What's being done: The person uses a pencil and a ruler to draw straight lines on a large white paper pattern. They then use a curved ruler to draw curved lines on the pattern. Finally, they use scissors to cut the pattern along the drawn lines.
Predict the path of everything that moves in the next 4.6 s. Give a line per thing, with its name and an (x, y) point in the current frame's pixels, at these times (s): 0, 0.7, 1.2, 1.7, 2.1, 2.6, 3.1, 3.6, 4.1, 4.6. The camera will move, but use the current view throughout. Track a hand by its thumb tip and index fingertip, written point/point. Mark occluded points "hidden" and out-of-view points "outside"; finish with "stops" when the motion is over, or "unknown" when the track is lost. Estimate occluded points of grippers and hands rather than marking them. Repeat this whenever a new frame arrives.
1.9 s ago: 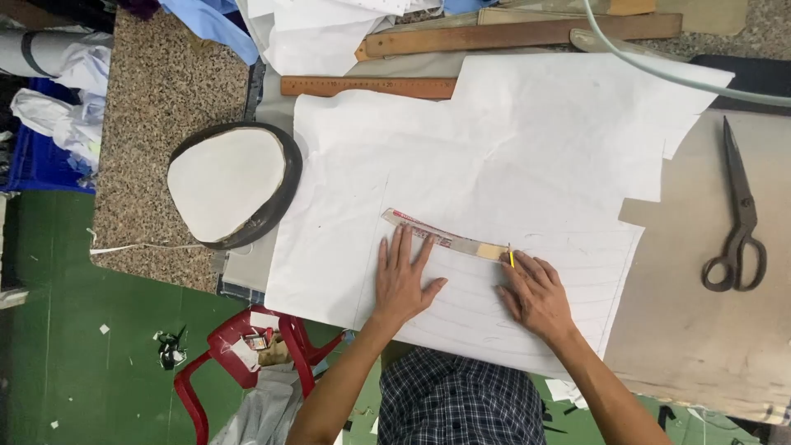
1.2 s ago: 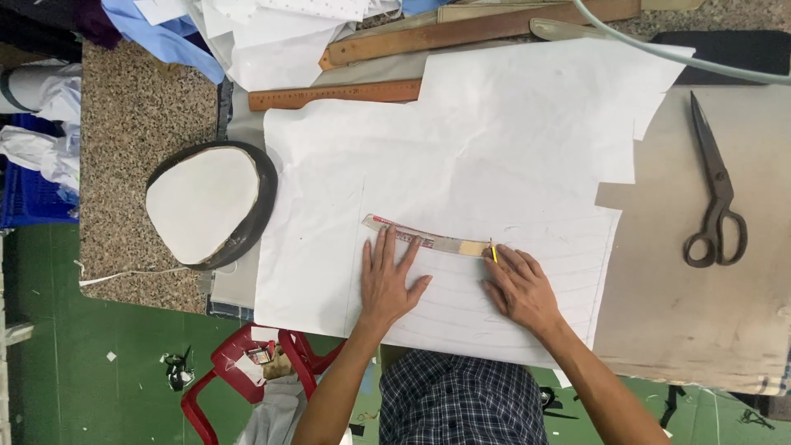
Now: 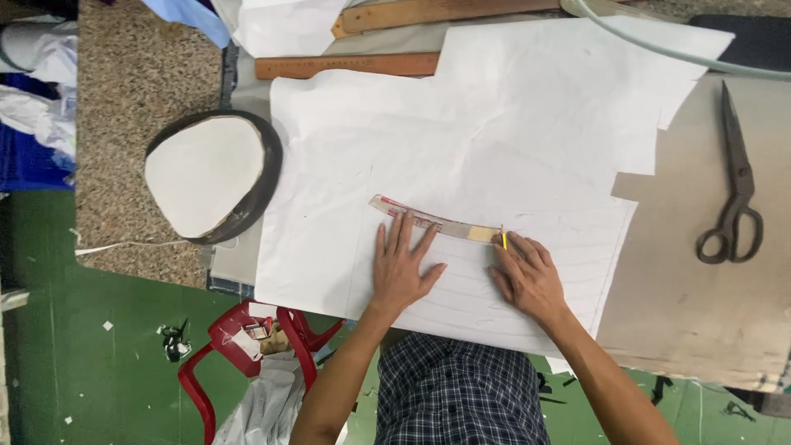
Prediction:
yellow pencil: (504, 239) (508, 236) (508, 237) (509, 237) (511, 235) (417, 201) (370, 195) (369, 197) (369, 198) (426, 208)
left hand: (446, 264)/(437, 224) (446, 261)/(437, 224) (447, 261)/(437, 224) (445, 261)/(435, 224) (439, 262)/(433, 225) (434, 264)/(430, 223) (428, 261)/(425, 219) (428, 258)/(429, 215) stops
right hand: (490, 267)/(491, 244) (495, 264)/(496, 241) (495, 264)/(495, 242) (494, 263)/(497, 241) (498, 262)/(498, 241) (419, 201)/(415, 195) (369, 192)/(377, 193) (369, 198)/(378, 196) (373, 198)/(384, 198) (412, 165)/(415, 173)

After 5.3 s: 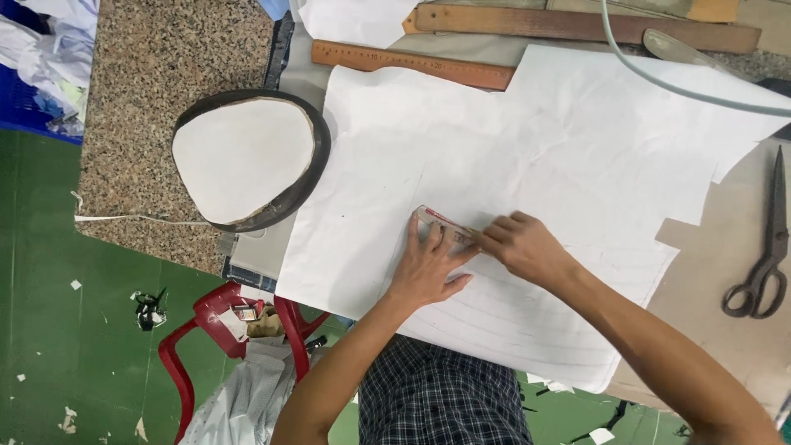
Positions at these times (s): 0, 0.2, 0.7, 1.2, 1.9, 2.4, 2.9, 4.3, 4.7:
small curved ruler template: (465, 235) (479, 244) (485, 246) (482, 248) (482, 249) (483, 251) (483, 249) (473, 243) (469, 243)
yellow pencil: (557, 255) (581, 263) (475, 272) hidden hidden (429, 238) (566, 291) (570, 253) (541, 253)
left hand: (469, 275)/(483, 242) (469, 276)/(479, 244) (444, 229)/(481, 242) (429, 223)/(478, 244) (436, 215)/(478, 245) (439, 222)/(478, 246) (442, 220)/(476, 244) (451, 261)/(473, 244) (486, 281)/(479, 244)
right hand: (482, 243)/(484, 244) (614, 284)/(583, 265) (482, 279)/(479, 272) (426, 241)/(425, 236) (356, 225)/(353, 232) (433, 247)/(433, 242) (570, 303)/(572, 296) (576, 267)/(578, 252) (547, 269)/(538, 262)

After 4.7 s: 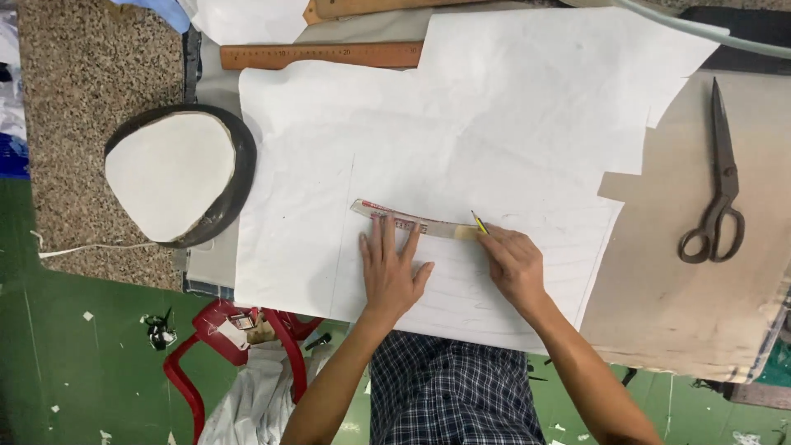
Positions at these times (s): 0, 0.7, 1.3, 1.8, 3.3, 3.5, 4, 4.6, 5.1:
small curved ruler template: (415, 224) (422, 215) (419, 200) (420, 201) (424, 219) stops
yellow pencil: (480, 224) (554, 229) (524, 213) (524, 215) (489, 231) (490, 231) (508, 233) (499, 235) (499, 233)
left hand: (430, 259)/(418, 224) (449, 256)/(434, 218) (442, 245)/(430, 209) (336, 246)/(311, 211) (432, 263)/(419, 224) (422, 261)/(405, 221) (419, 259)/(405, 222) (420, 258)/(407, 221) (440, 283)/(429, 246)
right hand: (489, 240)/(477, 234) (551, 252)/(547, 240) (496, 245)/(513, 220) (496, 248)/(512, 222) (479, 265)/(480, 238) (480, 265)/(481, 239) (485, 264)/(494, 239) stops

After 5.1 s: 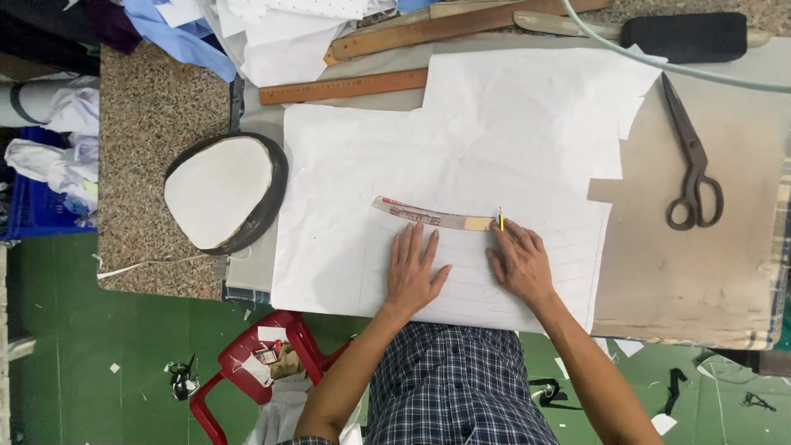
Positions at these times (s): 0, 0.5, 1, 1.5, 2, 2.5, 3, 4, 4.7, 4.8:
yellow pencil: (501, 220) (500, 221) (503, 221) (503, 221) (504, 219) (505, 220) (495, 210) (368, 188) (384, 184) (408, 164)
left hand: (452, 266)/(439, 232) (436, 249)/(419, 215) (437, 249)/(422, 216) (437, 247)/(424, 215) (437, 243)/(426, 213) (447, 221)/(413, 214) (456, 223)/(401, 203) stops
right hand: (490, 250)/(492, 226) (490, 251)/(493, 227) (490, 250)/(494, 227) (493, 252)/(494, 228) (496, 250)/(496, 227) (495, 248)/(496, 226) (494, 214)/(487, 208) (370, 188)/(365, 185) (386, 182)/(391, 185) (415, 163)/(419, 165)

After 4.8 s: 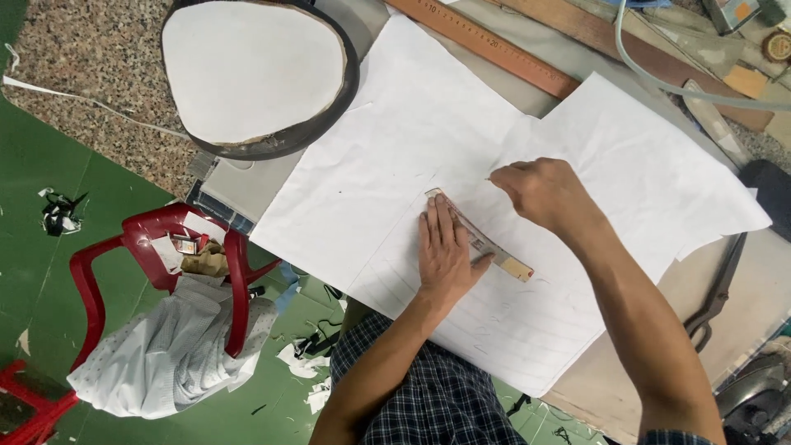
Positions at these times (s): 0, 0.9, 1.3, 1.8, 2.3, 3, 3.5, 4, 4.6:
small curved ruler template: (478, 239) (478, 239) (477, 240) (477, 241) (478, 243) (490, 255) (507, 264) (499, 260) (496, 259)
yellow pencil: (489, 180) (512, 232) (454, 199) (509, 210) (559, 220) (563, 220) (576, 289) (419, 226) (451, 238)
left hand: (491, 255)/(454, 211) (488, 255)/(453, 211) (489, 256)/(455, 209) (484, 258)/(450, 211) (484, 258)/(449, 213) (452, 227)/(478, 254) (458, 227)/(479, 257) (460, 233)/(484, 258) (457, 227)/(480, 253)
right hand: (500, 185)/(500, 188) (522, 241)/(514, 234) (467, 205)/(460, 197) (567, 290)/(555, 283) (505, 258)/(547, 223) (510, 262)/(555, 222) (532, 272)/(567, 280) (415, 228)/(422, 221) (450, 250)/(456, 245)

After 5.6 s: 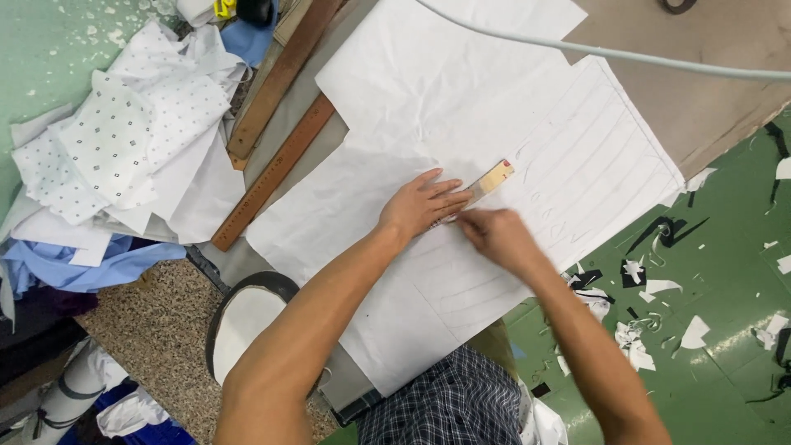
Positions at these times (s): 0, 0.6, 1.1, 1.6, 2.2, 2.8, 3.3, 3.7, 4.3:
small curved ruler template: (470, 195) (477, 193) (479, 186) (483, 180) (503, 182) (457, 177) stops
yellow pencil: (451, 220) (441, 227) (558, 152) (624, 149) (667, 64) (626, 89) (576, 129) (556, 105) (510, 76)
large white pattern paper: (451, 167) (451, 167) (451, 167) (451, 167) (451, 167) (456, 181) (447, 198) (451, 197) (455, 190)
left hand: (428, 222)/(462, 207) (429, 220)/(463, 206) (425, 219)/(461, 206) (397, 228)/(464, 207) (503, 209)/(468, 183) (403, 209)/(364, 201) (414, 298)/(376, 290) (458, 246)/(416, 234) (340, 212)/(308, 211)
right hand: (463, 225)/(458, 217) (449, 232)/(446, 223) (571, 158)/(566, 149) (643, 159)/(642, 143) (673, 106)/(666, 82) (617, 143)/(617, 107) (574, 184)/(570, 142) (558, 158)/(549, 117) (515, 133)/(505, 91)

